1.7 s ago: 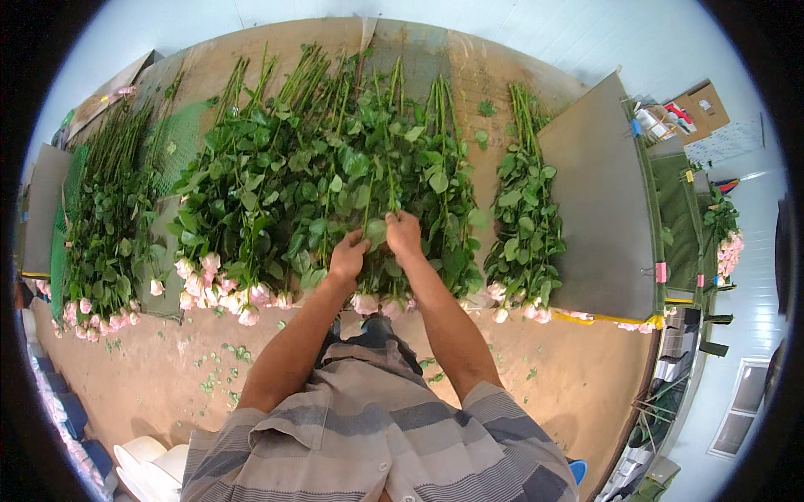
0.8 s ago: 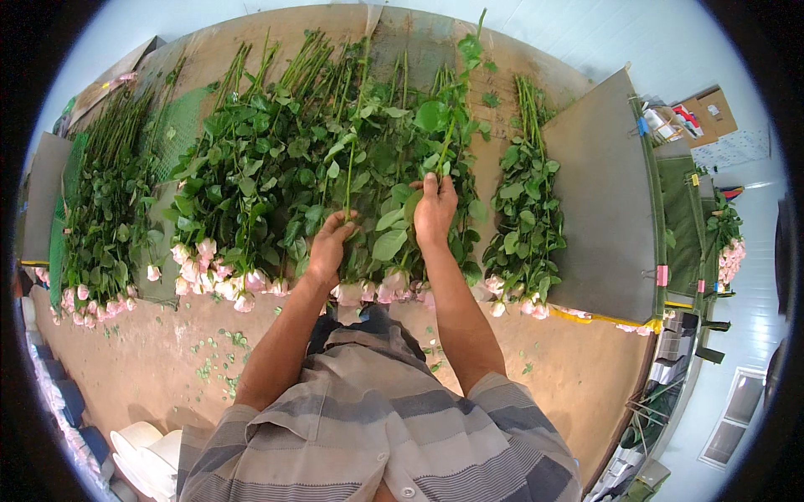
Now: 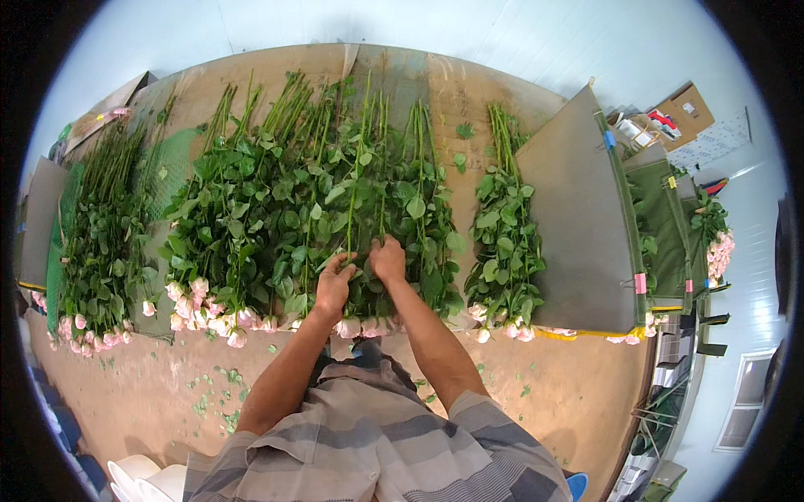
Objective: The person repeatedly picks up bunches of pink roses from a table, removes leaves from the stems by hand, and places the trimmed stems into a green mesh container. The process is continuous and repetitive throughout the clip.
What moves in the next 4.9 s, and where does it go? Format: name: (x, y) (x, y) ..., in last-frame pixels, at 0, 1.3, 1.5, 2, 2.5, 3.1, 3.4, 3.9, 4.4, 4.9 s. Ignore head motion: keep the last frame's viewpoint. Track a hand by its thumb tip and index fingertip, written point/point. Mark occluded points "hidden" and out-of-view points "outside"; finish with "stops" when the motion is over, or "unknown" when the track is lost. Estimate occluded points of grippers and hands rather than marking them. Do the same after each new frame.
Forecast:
long-stemmed pink rose: hidden hidden (311, 204) (303, 209) (314, 208) (340, 188) (348, 199) (360, 194) hidden hidden
long-stemmed pale pink rose: hidden hidden hidden hidden hidden (293, 223) (297, 207) (330, 200) (296, 169) (198, 199)
left hand: (351, 266)/(354, 256) (339, 263)/(340, 261) (325, 270)/(318, 257) (299, 258)/(293, 250) (304, 250)/(303, 244) (290, 256)/(288, 243) (283, 263)/(280, 253) (329, 283)/(323, 269) (296, 275)/(293, 263) (214, 298)/(208, 283)
right hand: (374, 238)/(380, 240) (369, 247)/(386, 231) (375, 246)/(392, 228) (363, 247)/(376, 228) (320, 232)/(328, 226) (327, 207)/(327, 208) (331, 218)/(336, 217) (331, 227)/(335, 231) (293, 203)/(290, 204) (211, 228)/(221, 217)

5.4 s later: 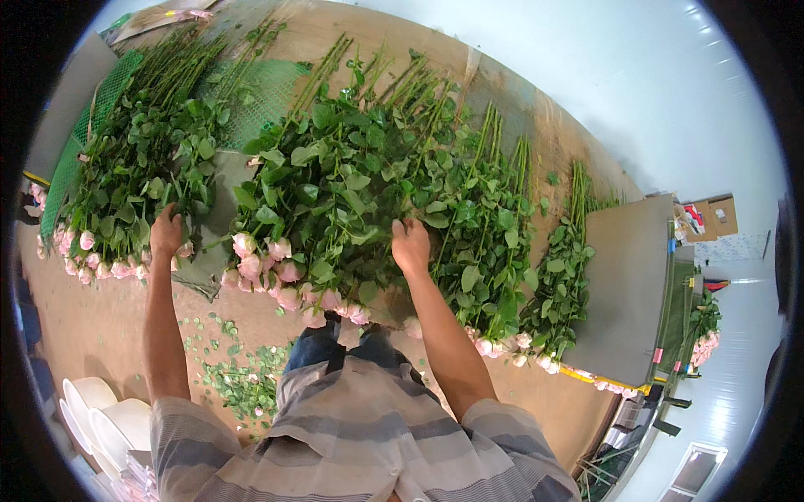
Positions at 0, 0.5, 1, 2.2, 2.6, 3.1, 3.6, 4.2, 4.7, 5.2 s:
long-stemmed pale pink rose: (195, 157) (210, 146) stops
long-stemmed pink rose: (408, 195) (421, 193) (420, 196) (437, 217) (437, 217) (437, 217) hidden hidden hidden hidden
long-stemmed pink rose: hidden hidden hidden hidden hidden hidden hidden (377, 192) (364, 182) (409, 209)
long-stemmed pink rose: hidden hidden hidden hidden hidden hidden hidden (355, 195) (343, 180) (367, 185)
left hand: (176, 214)/(171, 202) (369, 264)/(368, 239) (381, 257)/(373, 236) (401, 256)/(394, 249) (399, 258)/(401, 252) (397, 256)/(397, 251) (408, 257)/(400, 246) (400, 253)/(395, 239) (339, 218)/(332, 205) (351, 226)/(350, 208)
right hand: (395, 222)/(409, 219) (405, 216)/(419, 213) (409, 220)/(418, 217) (520, 259)/(529, 253) (496, 271)/(511, 260) (500, 286)/(509, 271) (513, 277)/(528, 265) (448, 264)/(453, 248) (350, 208)/(350, 207) (394, 232)/(389, 228)

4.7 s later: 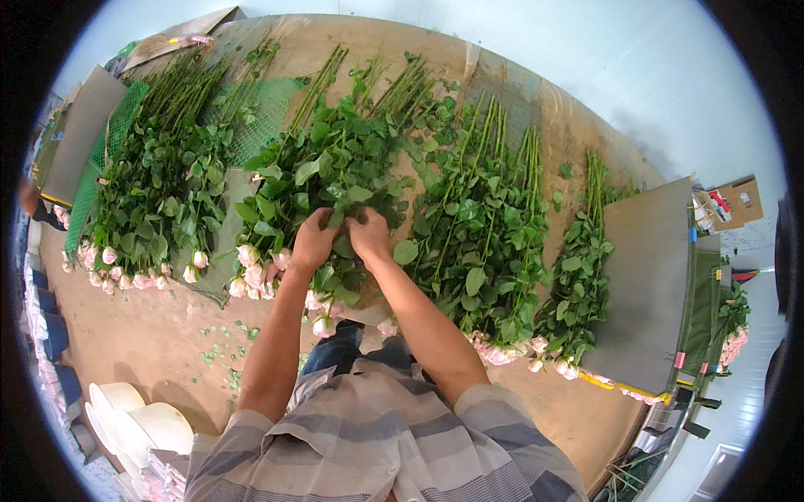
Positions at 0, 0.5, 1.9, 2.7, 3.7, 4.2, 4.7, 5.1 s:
long-stemmed pink rose: (362, 188) (411, 211) (525, 235) (490, 228) stops
long-stemmed pink rose: (339, 188) (364, 191) (367, 181) (407, 207) (725, 310) hidden hidden hidden
small bunch of pink roses: hidden hidden (332, 184) (332, 184) (332, 184) (340, 183) (356, 196) (418, 198)
left hand: (339, 225)/(333, 213) (353, 232)/(351, 215) (348, 224)/(346, 213) (379, 239)/(379, 229) (334, 217)/(325, 200) (324, 226)/(325, 215) (341, 231)/(349, 218) (399, 232)/(396, 222)
right hand: (350, 215)/(352, 214) (397, 236)/(393, 232) (521, 252)/(513, 241) (405, 228)/(402, 222) (713, 341)/(726, 332) (480, 283)/(477, 265) (366, 210)/(368, 206) (422, 226)/(433, 223)

